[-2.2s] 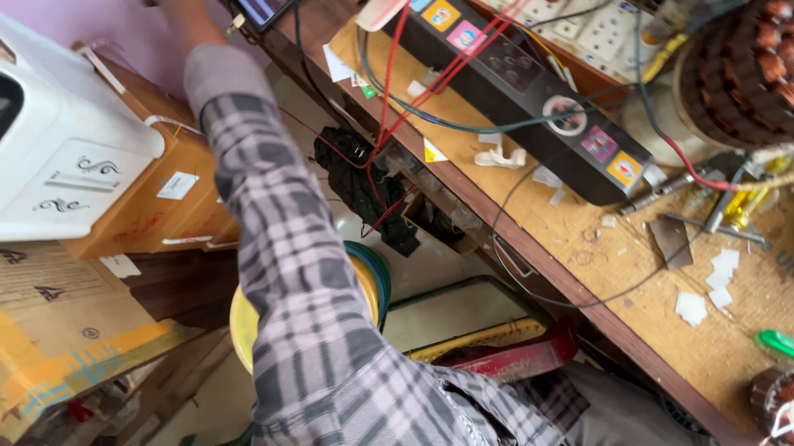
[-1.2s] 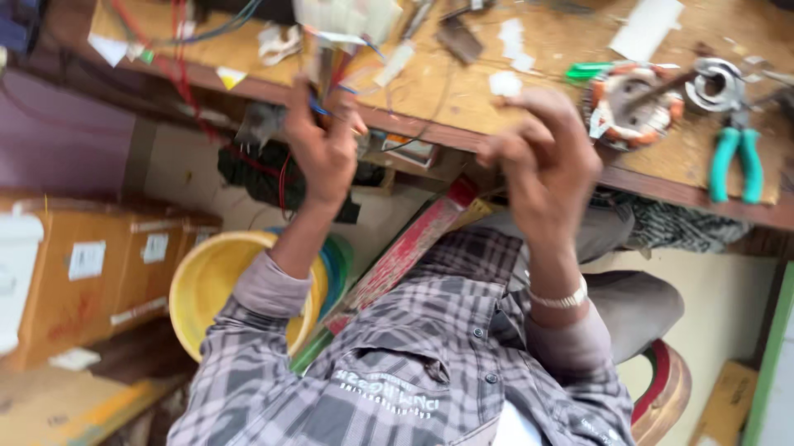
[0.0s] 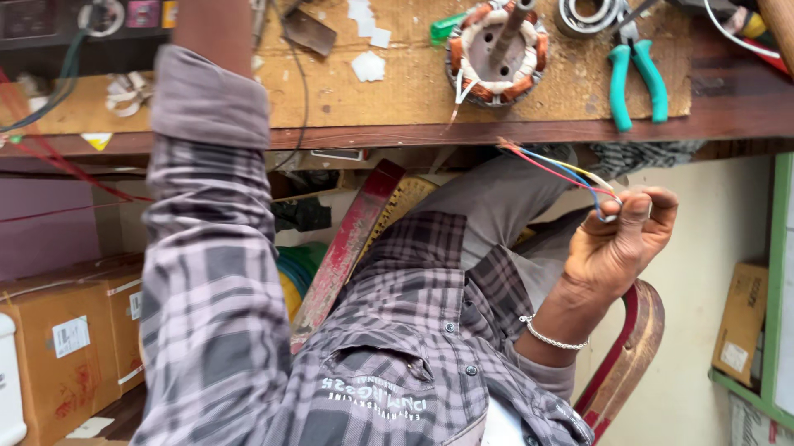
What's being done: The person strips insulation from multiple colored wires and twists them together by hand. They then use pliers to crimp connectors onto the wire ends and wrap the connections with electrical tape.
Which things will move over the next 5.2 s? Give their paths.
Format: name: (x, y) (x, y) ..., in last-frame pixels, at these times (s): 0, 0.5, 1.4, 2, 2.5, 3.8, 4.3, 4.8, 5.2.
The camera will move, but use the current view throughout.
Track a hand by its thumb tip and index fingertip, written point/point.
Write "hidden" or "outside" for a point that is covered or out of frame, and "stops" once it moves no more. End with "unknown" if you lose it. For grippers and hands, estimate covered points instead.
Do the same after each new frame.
red, yellow and blue lead wire bunch with white sleeves: (564, 171) (562, 158) (518, 176) (519, 166) (482, 202) (442, 202) (461, 225) (467, 220) (492, 188)
copper-wound fan stator with shaft: (496, 56) (496, 56) (496, 56) (496, 56) (496, 56) (496, 56) (481, 68) (473, 74) (473, 74)
right hand: (646, 202)/(655, 196) (625, 194)/(628, 193) (515, 183)/(529, 169) (518, 167)/(520, 168) (591, 188)/(579, 181) (451, 211)/(450, 210) (491, 201)/(483, 203) (507, 192)/(494, 194) (489, 183)/(476, 185)

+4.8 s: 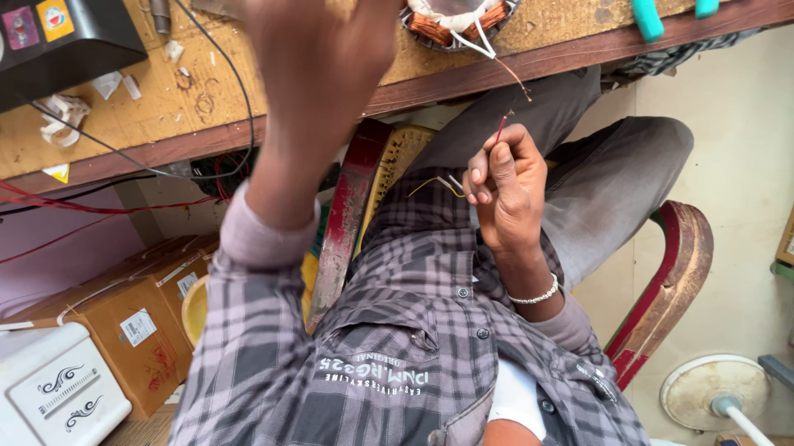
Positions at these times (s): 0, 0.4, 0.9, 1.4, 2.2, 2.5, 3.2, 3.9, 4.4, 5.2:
red, yellow and blue lead wire bunch with white sleeves: (466, 186) (480, 149) (508, 75) hidden hidden hidden hidden hidden hidden hidden
left hand: outside/(360, 12) (472, 135)/(488, 120) (510, 75)/(511, 40) (514, 62)/(540, 24) (548, 44)/(593, 17) (547, 42)/(591, 17) (562, 46)/(593, 22) (574, 38)/(604, 12) (580, 49)/(597, 30) (579, 39)/(605, 14)
right hand: (506, 146)/(493, 151) (477, 142)/(467, 146) (536, 61)/(551, 47) (566, 73)/(578, 73) (610, 63)/(623, 64) (610, 73)/(628, 69) (603, 10)/(622, 9) (597, 25)/(615, 25) (597, 48)/(616, 46) (599, 34)/(618, 31)

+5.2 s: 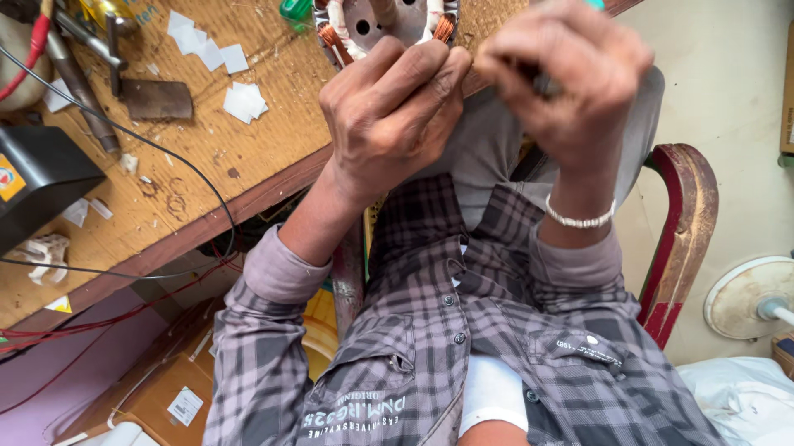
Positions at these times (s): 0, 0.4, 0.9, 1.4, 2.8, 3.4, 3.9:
right hand: (471, 59)/(487, 51) (482, 37)/(493, 26) (456, 46)/(476, 37) (462, 61)/(474, 50) (454, 51)/(472, 36) (462, 56)/(484, 40) (452, 57)/(472, 48)

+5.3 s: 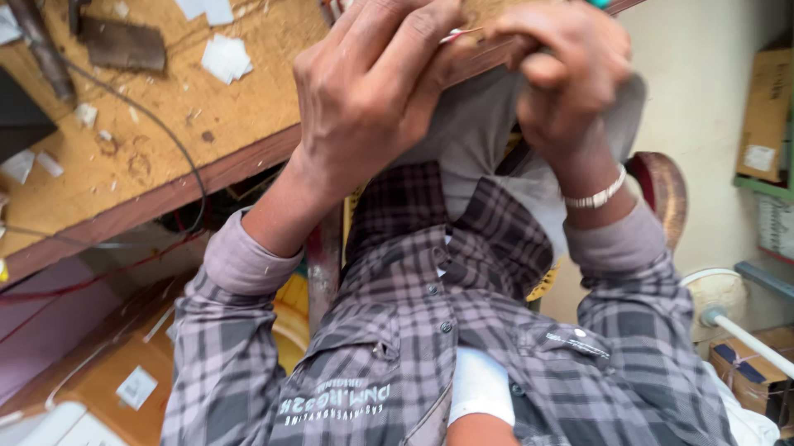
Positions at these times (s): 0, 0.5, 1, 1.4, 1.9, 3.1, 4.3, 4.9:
red, yellow and blue lead wire bunch with white sleeves: (452, 36) (415, 110) (465, 118) (466, 132) (378, 160) (317, 165) (295, 146) (281, 137)
copper-wound fan stator with shaft: (341, 7) (370, 38) (388, 59) (372, 51) stops
right hand: (519, 83)/(510, 51) (415, 134)/(417, 111) (451, 131)/(436, 127) (454, 161)/(441, 156) (419, 208)/(428, 138) (470, 166)/(475, 166) (440, 158)/(446, 144) (579, 89)/(578, 79)

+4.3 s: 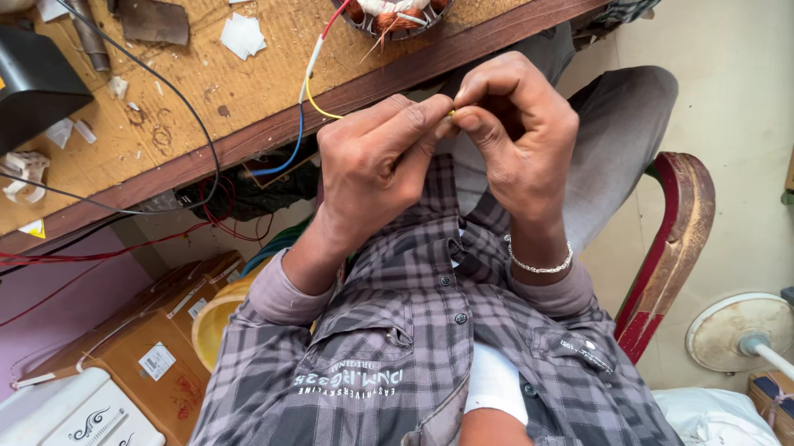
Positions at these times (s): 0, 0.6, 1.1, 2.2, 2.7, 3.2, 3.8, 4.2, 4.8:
red, yellow and blue lead wire bunch with white sleeves: (308, 97) (293, 86) (287, 94) (424, 34) (379, 197) (419, 139) (412, 113) (396, 131) (377, 154)
copper-wound fan stator with shaft: (392, 7) (392, 7) outside outside stops
left hand: (443, 120)/(450, 99) (324, 94)/(337, 79) (291, 120)/(275, 100) outside outside (454, 1)/outside outside outside outside
right hand: (460, 116)/(468, 104) (624, 16)/(624, 13) (417, 21)/(429, 2) (561, 5)/outside outside (509, 9)/outside (528, 5)/(546, 8) outside/(548, 6) outside

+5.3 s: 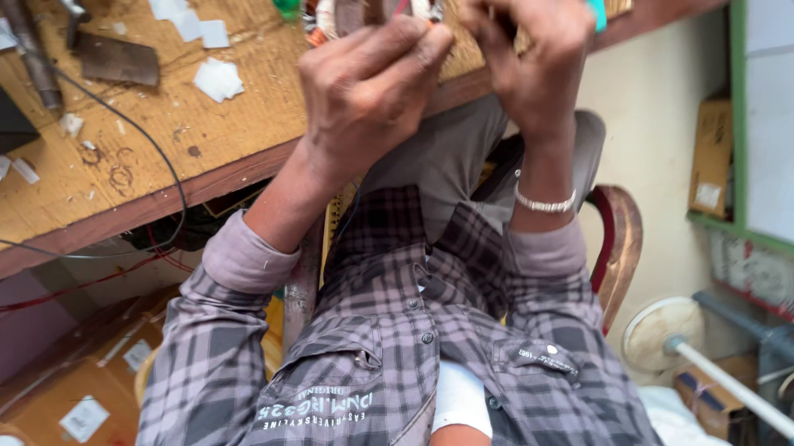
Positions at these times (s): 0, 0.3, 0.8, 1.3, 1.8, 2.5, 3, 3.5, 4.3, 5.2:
red, yellow and blue lead wire bunch with white sleeves: (347, 211) (352, 204) (408, 6) (390, 147) (411, 146) (409, 148) (406, 147) (409, 148) (419, 144) (409, 148)
left hand: (431, 57)/(448, 31) (435, 77)/(442, 48) (434, 71)/(441, 35) (433, 50)/(440, 36) (468, 53)/(471, 40) (460, 55)/(470, 32) (465, 47)/(468, 35) (463, 58)/(467, 43) (460, 53)/(469, 36) (460, 57)/(468, 45)
right hand: (457, 27)/(471, 24) (461, 41)/(470, 39) (445, 52)/(458, 42) (469, 84)/(478, 79) (481, 58)/(492, 56) (474, 34)/(484, 33) (488, 22)/(495, 27) (489, 36)/(497, 47) (472, 35)/(479, 31) (484, 38)/(500, 55)

